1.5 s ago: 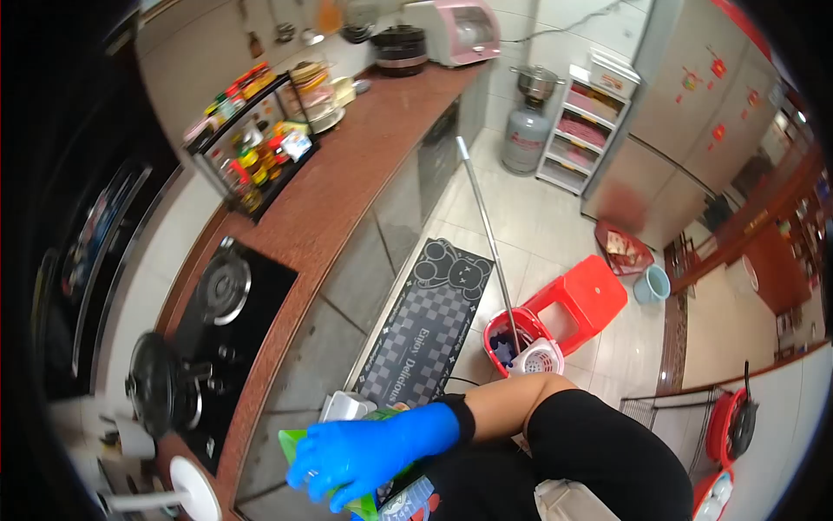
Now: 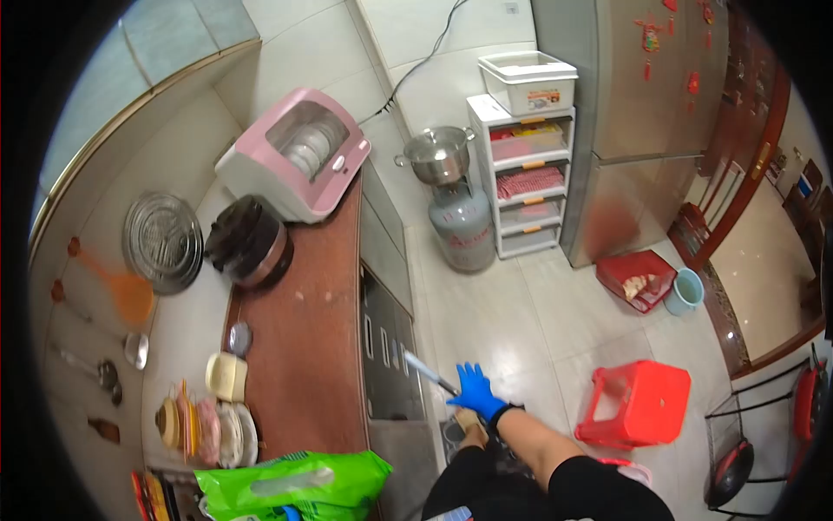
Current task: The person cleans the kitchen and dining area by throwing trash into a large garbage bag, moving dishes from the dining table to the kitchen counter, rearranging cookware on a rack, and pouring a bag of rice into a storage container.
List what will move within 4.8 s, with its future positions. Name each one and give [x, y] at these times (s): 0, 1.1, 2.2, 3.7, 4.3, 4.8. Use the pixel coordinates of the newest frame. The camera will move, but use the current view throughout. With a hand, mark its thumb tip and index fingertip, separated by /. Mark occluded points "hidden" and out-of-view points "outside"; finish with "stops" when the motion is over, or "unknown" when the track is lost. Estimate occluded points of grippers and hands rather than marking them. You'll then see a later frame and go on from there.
green rice bag: [297, 485] [407, 119] [471, 69] [475, 69] [482, 62] [502, 93]
white plastic scoop: hidden hidden [518, 112] [518, 66] [521, 64] hidden
mop with metal handle: [449, 388] [516, 241] stops
left hand: [286, 505]/[295, 489] [402, 132]/[398, 126] [459, 89]/[454, 85] [470, 100]/[465, 92] [476, 67]/[468, 57] [533, 139]/[534, 116]
right hand: [448, 404]/[460, 368] [533, 257]/[532, 260] [516, 115]/[515, 112] [519, 62]/[528, 60] [533, 130]/[543, 131] [439, 396]/[438, 402]

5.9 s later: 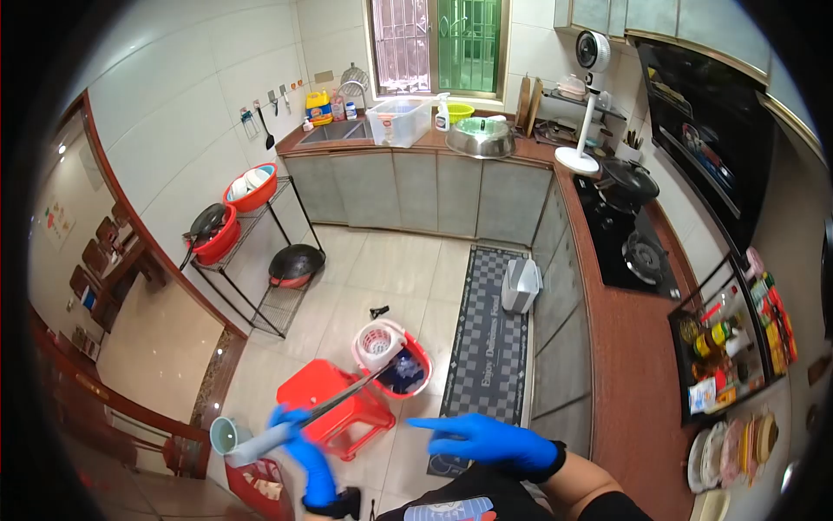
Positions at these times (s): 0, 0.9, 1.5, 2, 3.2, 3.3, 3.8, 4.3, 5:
mop with metal handle: [332, 402] [428, 442] stops
ginger and garlic scraps: hidden hidden hidden [383, 105] [395, 129] [396, 131] [360, 93] [360, 96] [312, 167]
left hand: [288, 419]/[286, 408] [311, 343]/[317, 347] [380, 181]/[375, 186] [354, 178]/[351, 184] [345, 162]/[344, 166] [343, 162]/[342, 166] [357, 93]/[360, 93] [360, 96]/[363, 97] [311, 165]/[308, 172]
right hand: [437, 450]/[415, 424] [460, 206]/[457, 211] [443, 128]/[441, 130] [391, 99]/[389, 102] [406, 132]/[406, 137] [399, 125]/[398, 132] [363, 92]/[360, 92] [364, 93]/[359, 96] [305, 145]/[301, 149]

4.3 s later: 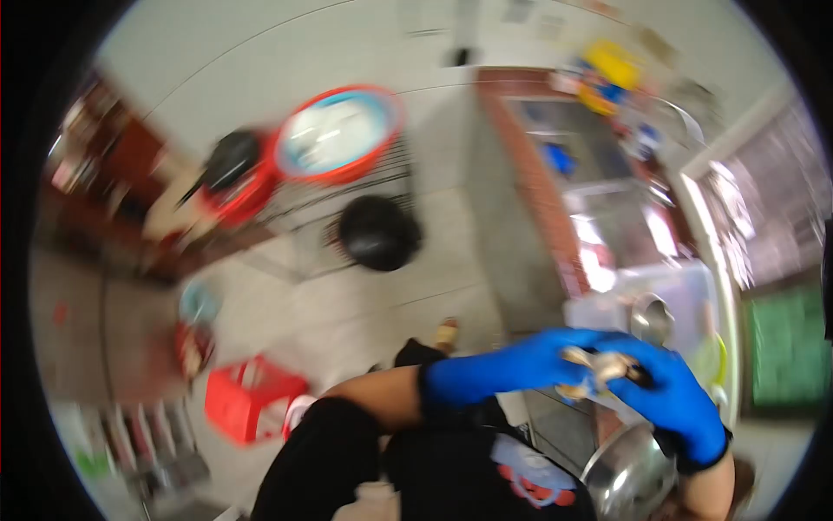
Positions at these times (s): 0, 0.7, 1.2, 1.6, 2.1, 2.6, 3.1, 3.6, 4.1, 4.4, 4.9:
ginger and garlic scraps: [596, 370] [250, 410] [265, 404] [301, 413] [267, 428] [254, 410] [280, 406] [286, 397] [212, 358] [163, 362] [127, 318]
black phone stand: [302, 391] [302, 391] [302, 391] [302, 391] [302, 391] [302, 391] [302, 391] [284, 370] [146, 317] [108, 295] [98, 234]
left hand: [594, 376]/[614, 348] [250, 404]/[263, 377] [256, 394]/[272, 378] [288, 402]/[306, 389] [246, 426]/[262, 412] [245, 405]/[256, 400] [283, 409]/[295, 406] [289, 404]/[304, 399] [206, 362]/[214, 354] [155, 367]/[161, 358] [119, 316]/[126, 312]
right hand: [614, 386]/[608, 347] [235, 389]/[234, 374] [266, 402]/[257, 383] [339, 359]/[332, 353] [311, 366]/[308, 364] [273, 359]/[276, 359] [295, 369]/[296, 369] [295, 365]/[295, 367] [180, 317]/[183, 316] [153, 295]/[155, 298] [133, 230]/[135, 230]

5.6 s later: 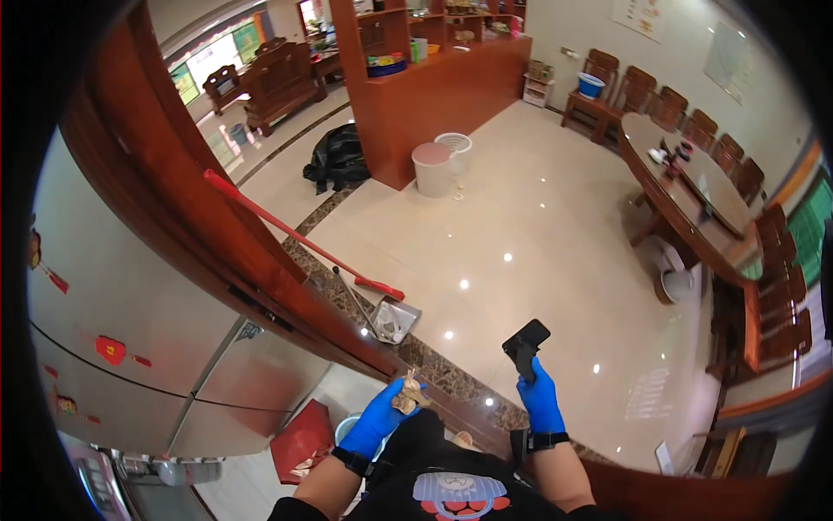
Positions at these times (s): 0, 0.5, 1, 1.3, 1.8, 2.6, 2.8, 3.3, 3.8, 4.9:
ginger and garlic scraps: [410, 392] [434, 229] [412, 180] [392, 179] [338, 110] hidden hidden hidden hidden hidden
black phone stand: [526, 346] [551, 286] [570, 282] [544, 205] [498, 153] [393, 128] [396, 146] [572, 281] [478, 397] outside
left hand: [396, 381]/[414, 377] [428, 219]/[436, 223] [406, 173]/[410, 175] [385, 172]/[396, 177] [333, 107]/[332, 114] [369, 108]/[367, 117] [381, 118]/[378, 128] [584, 255]/[568, 263] [520, 363]/[510, 389] outside
right hand: [536, 359]/[529, 362] [554, 274]/[550, 279] [569, 267]/[566, 272] [542, 189]/[540, 193] [489, 135]/[487, 139] [392, 98]/[390, 106] [388, 109]/[390, 117] [477, 220]/[482, 230] [471, 400]/[485, 403] outside

